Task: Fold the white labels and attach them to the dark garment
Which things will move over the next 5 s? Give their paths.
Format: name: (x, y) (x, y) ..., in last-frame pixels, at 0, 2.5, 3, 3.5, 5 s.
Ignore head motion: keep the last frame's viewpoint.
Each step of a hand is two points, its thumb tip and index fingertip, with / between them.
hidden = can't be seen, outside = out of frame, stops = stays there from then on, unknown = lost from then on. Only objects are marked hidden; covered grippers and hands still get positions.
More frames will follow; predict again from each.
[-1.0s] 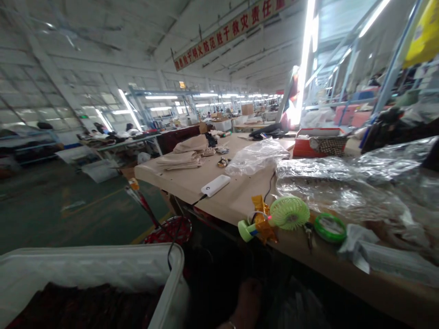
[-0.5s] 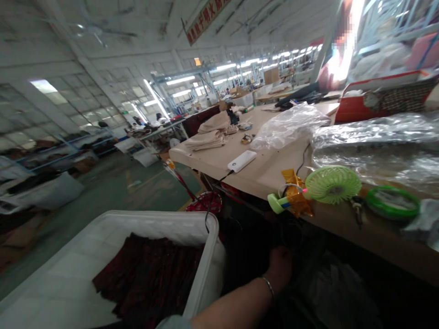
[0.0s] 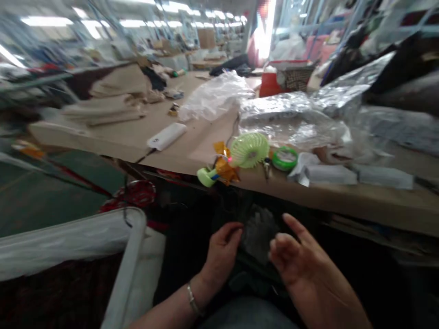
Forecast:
white label set: hidden hidden hidden (307, 180) (298, 215)

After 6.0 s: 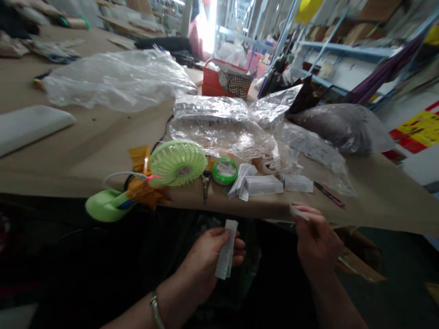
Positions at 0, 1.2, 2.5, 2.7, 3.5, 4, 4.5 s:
white label set: (226, 249) (215, 275) (197, 263) (195, 258) (200, 220) (200, 218) (201, 228)
left hand: (234, 232)/(235, 235) (227, 247)/(234, 261) (209, 242)/(214, 256) (206, 237)/(210, 253) (200, 214)/(205, 219) (199, 211)/(205, 217) (200, 219)/(205, 225)
right hand: (293, 221)/(291, 220) (231, 266)/(219, 238) (210, 236)/(211, 237) (203, 232)/(208, 238) (206, 212)/(206, 216) (207, 209)/(206, 213) (215, 222)/(214, 220)

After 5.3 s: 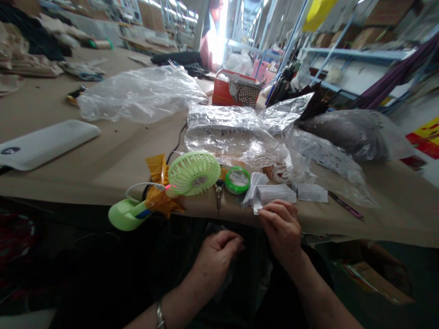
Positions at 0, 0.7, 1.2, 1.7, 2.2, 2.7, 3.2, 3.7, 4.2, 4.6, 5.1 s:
white label set: (257, 205) (248, 245) (252, 249) (252, 251) (248, 258) (249, 255) (240, 256) (240, 265) (239, 278) (241, 285) (236, 281)
left hand: (242, 240)/(246, 245) (257, 228)/(260, 232) (259, 232)/(263, 234) (265, 237)/(264, 239) (259, 236)/(259, 241) (258, 238)/(259, 242) (248, 237)/(248, 242) (247, 242)/(253, 249) (252, 255)/(256, 269) (258, 268)/(259, 284) (253, 262)/(252, 282)
right hand: (262, 214)/(258, 215) (271, 221)/(271, 205) (275, 234)/(269, 234) (257, 264)/(249, 269) (298, 216)/(307, 198) (299, 244)/(296, 242) (248, 272)/(239, 275) (258, 255)/(258, 241) (248, 251)/(251, 253) (259, 278)/(240, 256) (246, 265)/(237, 241)

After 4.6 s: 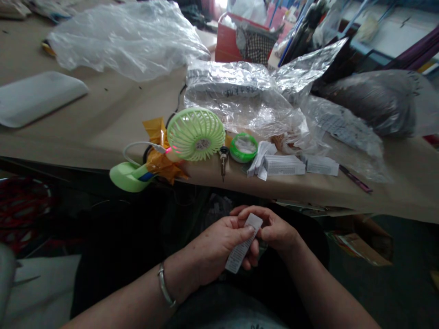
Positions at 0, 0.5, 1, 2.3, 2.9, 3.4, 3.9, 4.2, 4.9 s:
white label set: (244, 243) (239, 240) (230, 235) (219, 195) (220, 189) (216, 209) hidden hidden hidden
white label set: hidden hidden hidden hidden hidden hidden (263, 174) (257, 193) (251, 208)
left hand: (261, 229)/(261, 243) (255, 224)/(254, 241) (245, 218)/(245, 229) (219, 188)/(224, 193) (217, 183)/(224, 190) (219, 199)/(223, 193) (240, 207)/(244, 212) (260, 187)/(266, 194) (260, 195)/(263, 199)
right hand: (262, 237)/(243, 219) (249, 226)/(240, 207) (245, 213)/(242, 201) (226, 187)/(225, 192) (226, 184)/(226, 189) (259, 192)/(256, 187) (268, 186)/(263, 183) (264, 212)/(258, 212) (282, 187)/(277, 186)

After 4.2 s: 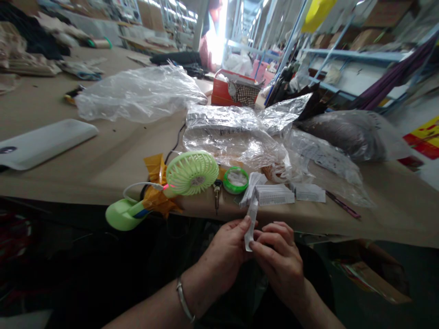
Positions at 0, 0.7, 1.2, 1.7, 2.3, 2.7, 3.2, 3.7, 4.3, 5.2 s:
white label set: (250, 226) (246, 241) (247, 244) (247, 251) (249, 250) (233, 255) (232, 250) (233, 253) (234, 278) (225, 270)
left hand: (252, 220)/(259, 227) (254, 228)/(258, 231) (262, 235)/(262, 236) (257, 235)/(256, 240) (255, 239)/(257, 243) (248, 247)/(252, 239) (241, 237)/(242, 237) (240, 239)/(244, 242) (248, 261)/(251, 275) (235, 254)/(239, 264)
right hand: (258, 247)/(252, 247) (274, 217)/(269, 217) (254, 258)/(246, 262) (298, 215)/(307, 196) (304, 233)/(302, 231) (243, 262)/(236, 265) (242, 261)/(234, 265) (249, 251)/(247, 240) (245, 265)/(232, 256) (236, 252)/(228, 237)

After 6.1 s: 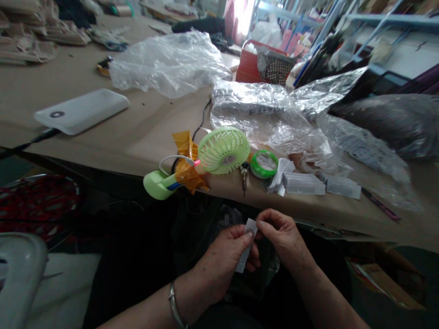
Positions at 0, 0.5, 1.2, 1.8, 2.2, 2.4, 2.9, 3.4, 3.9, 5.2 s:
white label set: (246, 245) (243, 211) (241, 209) (241, 207) (234, 225) hidden hidden hidden hidden hidden
white label set: hidden hidden hidden hidden hidden hidden (278, 208) (265, 230) (271, 229) (256, 243)
left hand: (258, 233)/(262, 240) (244, 211)/(248, 213) (240, 201)/(246, 206) (240, 200)/(246, 205) (237, 212)/(241, 207) (242, 222)/(245, 219) (279, 206)/(284, 216) (275, 215)/(277, 220) (282, 217)/(286, 220) (270, 228)/(267, 235)
right hand: (257, 223)/(259, 230) (250, 207)/(250, 213) (249, 200)/(248, 205) (249, 199)/(247, 202) (283, 206)/(279, 201) (283, 199)/(281, 191) (286, 229)/(280, 231) (297, 202)/(294, 190) (294, 226)/(286, 227) (332, 202)/(338, 186)

